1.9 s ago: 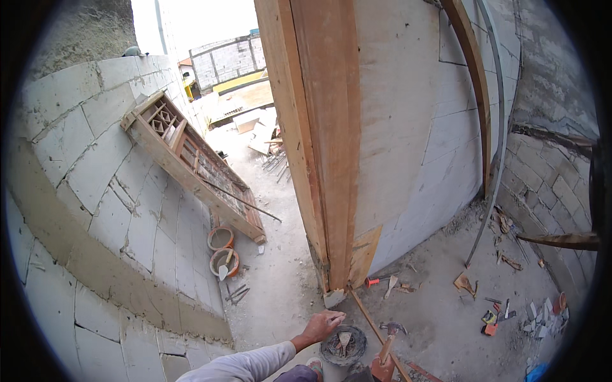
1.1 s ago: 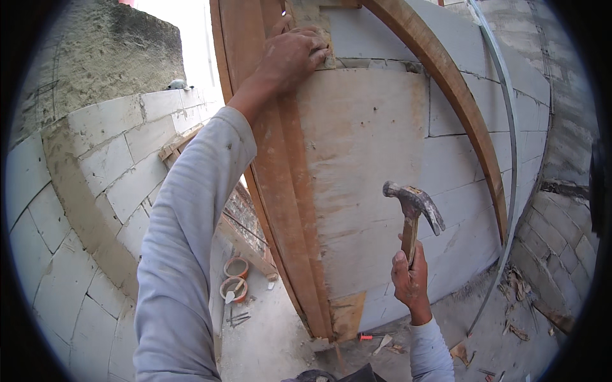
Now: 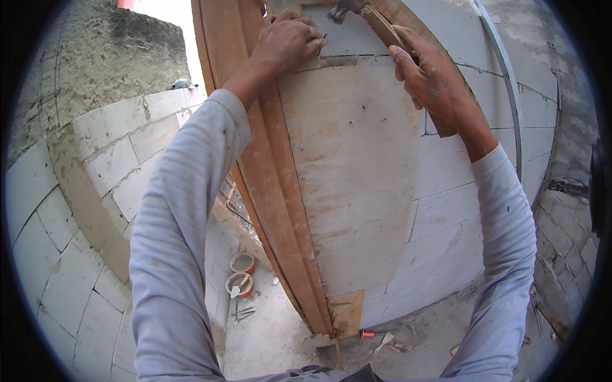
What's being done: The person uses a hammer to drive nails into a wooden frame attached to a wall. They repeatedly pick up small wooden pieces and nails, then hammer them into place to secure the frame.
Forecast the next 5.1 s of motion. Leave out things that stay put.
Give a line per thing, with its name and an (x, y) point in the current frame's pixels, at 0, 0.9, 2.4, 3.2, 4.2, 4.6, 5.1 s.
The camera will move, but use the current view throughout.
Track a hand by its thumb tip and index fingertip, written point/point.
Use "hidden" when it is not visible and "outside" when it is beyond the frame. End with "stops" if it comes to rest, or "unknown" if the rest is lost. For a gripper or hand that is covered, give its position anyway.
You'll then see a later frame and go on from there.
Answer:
claw hammer with wooden handle: (381, 27) (380, 19) (377, 10) (366, 36) (361, 39) (366, 38) (388, 10)
thin metal nail: (323, 37) (323, 39) (315, 49) stops
left hand: (322, 42)/(319, 38) (320, 43)/(318, 41) (304, 31)/(313, 14) (299, 33)/(306, 17) (299, 28)/(307, 17) (300, 27)/(307, 16) (305, 24)/(311, 14)
right hand: (396, 49)/(392, 30) (390, 34)/(385, 16) (389, 27)/(388, 6) (387, 49)/(386, 41) (380, 41)/(382, 23) (384, 56)/(385, 54) (397, 18)/(395, 2)

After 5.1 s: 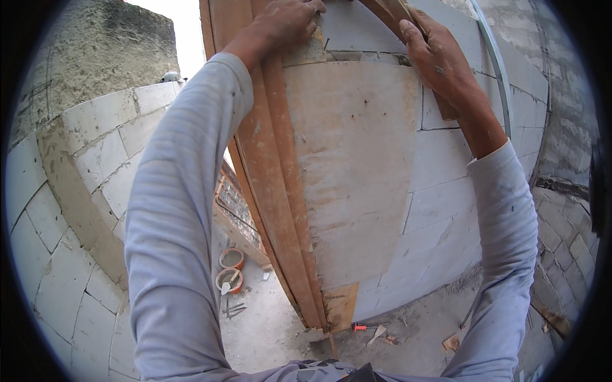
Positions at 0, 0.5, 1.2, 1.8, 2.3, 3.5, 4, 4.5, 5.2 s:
claw hammer with wooden handle: (395, 12) (399, 9) (384, 20) (371, 31) (369, 35) (405, 75) (345, 301) (309, 380) outside
right hand: (403, 21)/(402, 5) (398, 21)/outside (399, 34)/(392, 28) (384, 38)/(381, 30) (383, 46)/(385, 32) (421, 103)/(416, 87) (349, 318)/(349, 308) outside outside

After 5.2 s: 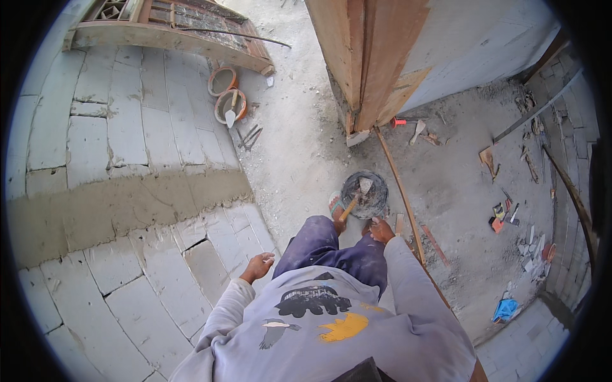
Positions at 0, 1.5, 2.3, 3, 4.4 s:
left hand: (272, 259)/(273, 254) (504, 157)/(505, 148) unknown
right hand: (371, 226)/(371, 221) (503, 232)/(501, 229) (469, 268)/(470, 266) (476, 259)/(475, 255) unknown

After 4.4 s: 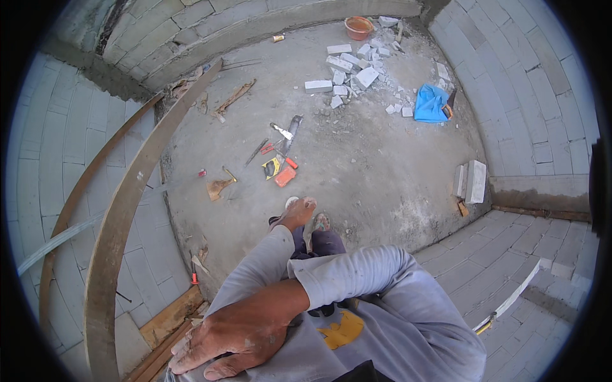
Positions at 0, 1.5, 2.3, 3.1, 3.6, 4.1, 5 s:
large white concrete block chunk: hidden (379, 67) (371, 75) (346, 82) (311, 245) (226, 320) hidden
left hand: (313, 204)/(311, 200) (376, 119)/(374, 127) (376, 132)/(376, 141) (366, 158)/(355, 161) (321, 232)/(311, 240) (240, 336)/(239, 328) unknown
right hand: (219, 379)/(190, 374) (378, 73)/(377, 71) (367, 77)/(374, 77) (347, 84)/(342, 87) (303, 221)/(300, 220) (220, 311)/(218, 308) unknown

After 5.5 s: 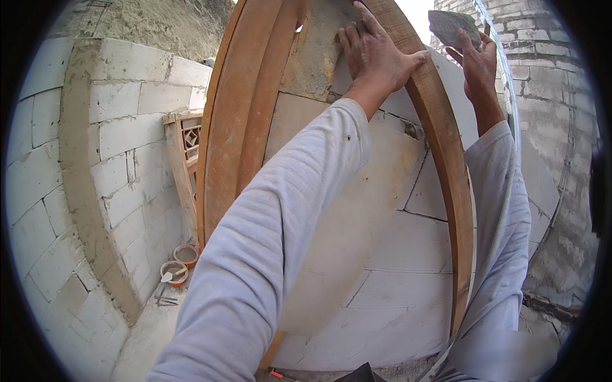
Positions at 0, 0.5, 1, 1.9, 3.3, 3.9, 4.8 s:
large white concrete block chunk: (453, 29) outside outside hidden outside outside (535, 149)
left hand: (424, 57)/(353, 7) (413, 64)/(354, 19) (412, 48)/(360, 17) (402, 38)/(366, 20) outside (371, 40)/(360, 15) unknown
right hand: (454, 29)/(470, 34) outside/(414, 1) outside outside outside outside unknown

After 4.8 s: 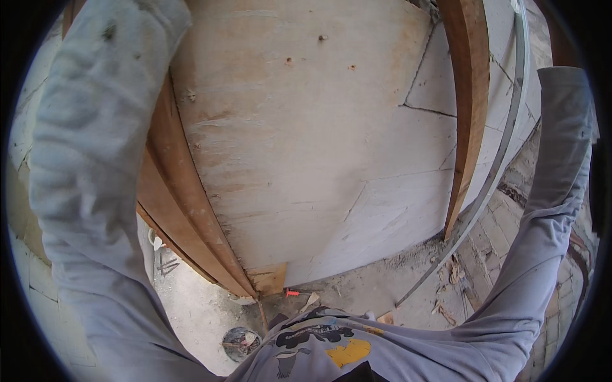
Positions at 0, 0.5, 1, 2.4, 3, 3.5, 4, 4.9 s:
large white concrete block chunk: hidden (568, 192) (377, 346) outside outside outside hidden hidden
small white concrete block fragment: hidden hidden hidden hidden outside outside outside (376, 335)
small white concrete block wedge: hidden hidden hidden hidden outside outside outside (383, 340)

